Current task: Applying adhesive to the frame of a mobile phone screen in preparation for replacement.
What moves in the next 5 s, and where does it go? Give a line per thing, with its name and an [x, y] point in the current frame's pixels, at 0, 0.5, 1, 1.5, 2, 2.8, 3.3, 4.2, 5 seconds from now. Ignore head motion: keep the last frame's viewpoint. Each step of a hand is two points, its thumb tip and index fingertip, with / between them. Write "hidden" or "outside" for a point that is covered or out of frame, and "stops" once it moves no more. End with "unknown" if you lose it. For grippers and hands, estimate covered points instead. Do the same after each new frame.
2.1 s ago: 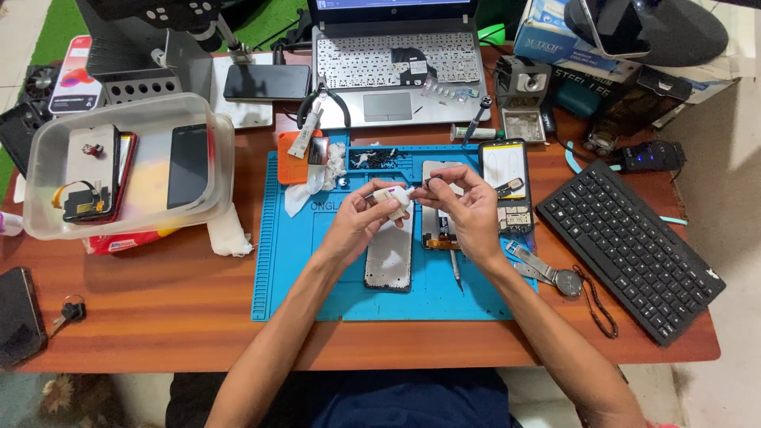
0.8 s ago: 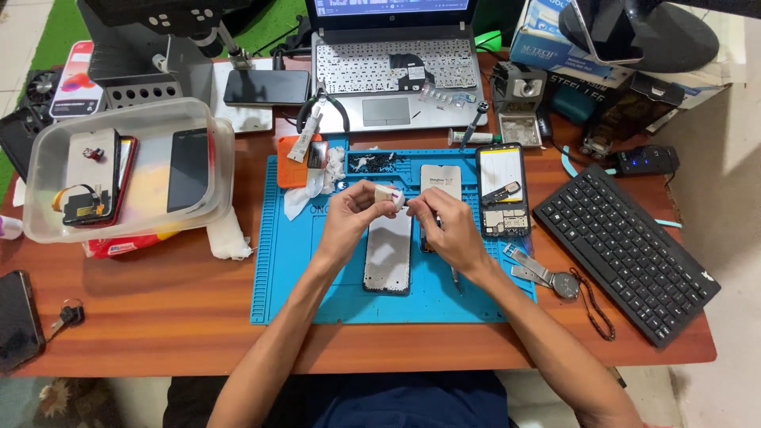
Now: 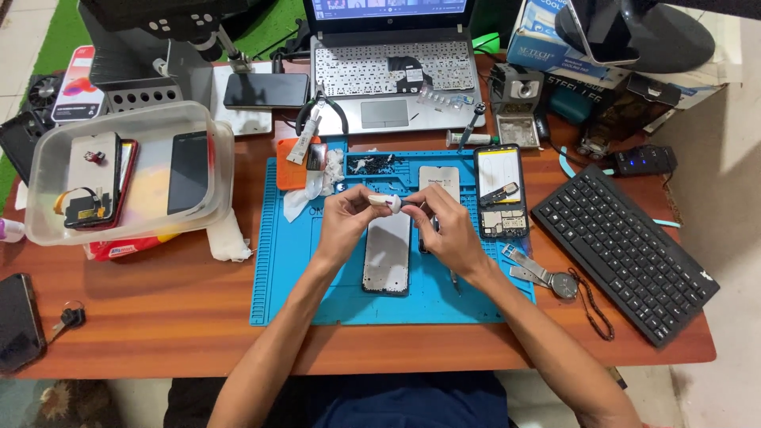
white adhesive tube: [384, 202] [383, 200] [389, 206] [390, 204] [388, 202] [383, 197] [379, 193] [379, 188] [435, 175]
left hand: [394, 206]/[388, 204] [394, 204]/[387, 203] [399, 208]/[394, 208] [399, 208]/[393, 208] [400, 208]/[391, 205] [397, 205]/[386, 202] [392, 200]/[382, 197] [382, 194]/[377, 184] [397, 230]/[364, 187]
right hand: [407, 206]/[404, 203] [407, 206]/[406, 192] [408, 202]/[410, 219] [412, 200]/[414, 217] [414, 206]/[414, 202] [404, 212]/[415, 183] [419, 197]/[414, 188] [421, 190]/[409, 170] [430, 181]/[439, 176]

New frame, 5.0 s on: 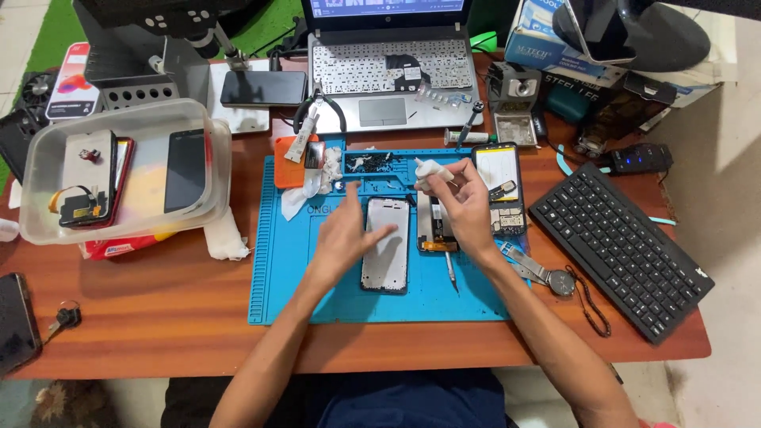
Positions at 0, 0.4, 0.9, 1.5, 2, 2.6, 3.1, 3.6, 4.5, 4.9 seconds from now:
white adhesive tube: [433, 172] [436, 170] [447, 164] [429, 180] [389, 216] [389, 215] [386, 216] [385, 217] [385, 223] [383, 226]
phone frame with grey inner plate: [385, 245] [389, 244] [373, 231] [375, 200] [384, 195] [389, 199] stops
left hand: [395, 227]/[362, 185] [399, 237]/[367, 192] [383, 224]/[365, 195] [336, 164]/[368, 158] [341, 179]/[365, 166] [347, 181]/[372, 169] stops
right hand: [428, 178]/[437, 173] [431, 176]/[440, 170] [441, 170]/[447, 161] [426, 187]/[426, 170] [394, 223]/[388, 209] [395, 219]/[389, 208] [392, 219]/[387, 212] [394, 220]/[385, 214] [393, 225]/[383, 219] [389, 228]/[382, 222]

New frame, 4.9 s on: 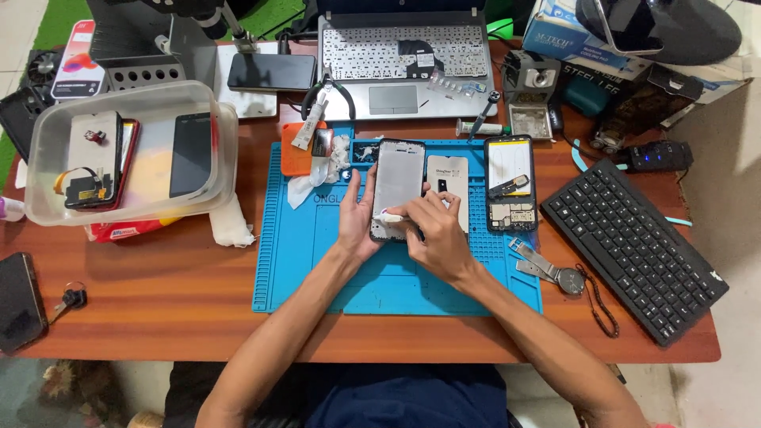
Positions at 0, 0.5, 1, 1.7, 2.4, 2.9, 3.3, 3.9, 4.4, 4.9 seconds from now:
white adhesive tube: [391, 218] [391, 219] [391, 221] [390, 226] [388, 230] [387, 231] [387, 233] [388, 234] [392, 233] [394, 232]
left hand: [352, 168]/[385, 159] [352, 168]/[384, 158] [350, 168]/[384, 156] [349, 169]/[382, 156] [349, 167]/[383, 154] [349, 168]/[383, 155] [373, 172]/[391, 158] stops
right hand: [397, 220]/[390, 213] [398, 222]/[390, 214] [396, 224]/[391, 218] [391, 230]/[390, 223] [390, 231]/[390, 227] [390, 232]/[392, 231] [390, 234]/[392, 233] [392, 232]/[392, 233] [395, 231]/[395, 232] [397, 230]/[401, 232]

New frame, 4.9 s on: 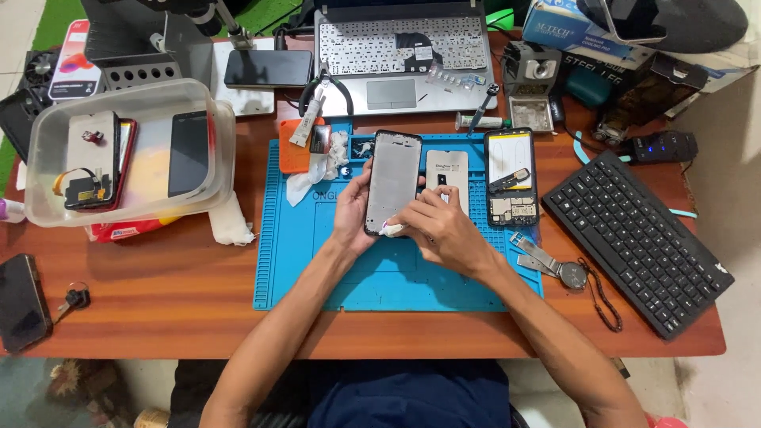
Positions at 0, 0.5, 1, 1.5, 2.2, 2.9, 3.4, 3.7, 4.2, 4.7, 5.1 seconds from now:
white adhesive tube: [394, 228] [403, 220] [405, 219] [405, 220] [405, 220] [408, 220] [408, 219] [408, 214] [470, 159] [459, 162] [420, 195]
phone frame with grey inner plate: [394, 183] [382, 176] [378, 173] [378, 174] [377, 174] [378, 173] [378, 173] [377, 175] [379, 172] [379, 173] [373, 166]
left hand: [369, 168]/[388, 153] [358, 164]/[374, 144] [350, 159]/[367, 141] [348, 155]/[372, 140] [351, 162]/[369, 143] [351, 160]/[372, 142] [350, 160]/[370, 142] [352, 159]/[368, 139] [354, 156]/[377, 144] [349, 152]/[384, 148] [347, 155]/[381, 148]
right hand: [396, 226]/[400, 228] [403, 222]/[404, 217] [405, 221]/[404, 215] [405, 221]/[408, 216] [406, 222]/[408, 218] [410, 220]/[414, 219] [411, 218]/[416, 218] [414, 211]/[414, 211] [462, 161]/[465, 152] [456, 167]/[456, 157] [422, 201]/[411, 188]

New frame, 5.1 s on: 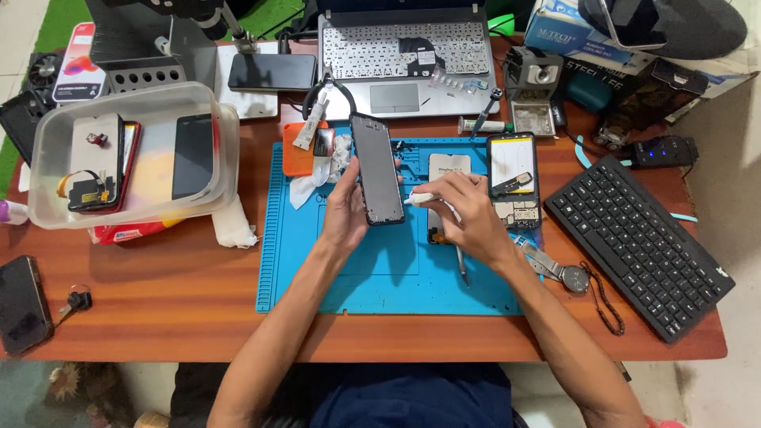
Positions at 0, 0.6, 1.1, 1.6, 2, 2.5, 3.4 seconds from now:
right hand: [425, 204]/[415, 191] [422, 204]/[412, 193] [422, 207]/[414, 196] [421, 207]/[414, 198] [421, 208]/[414, 199] [419, 210]/[413, 204] [418, 213]/[414, 208]

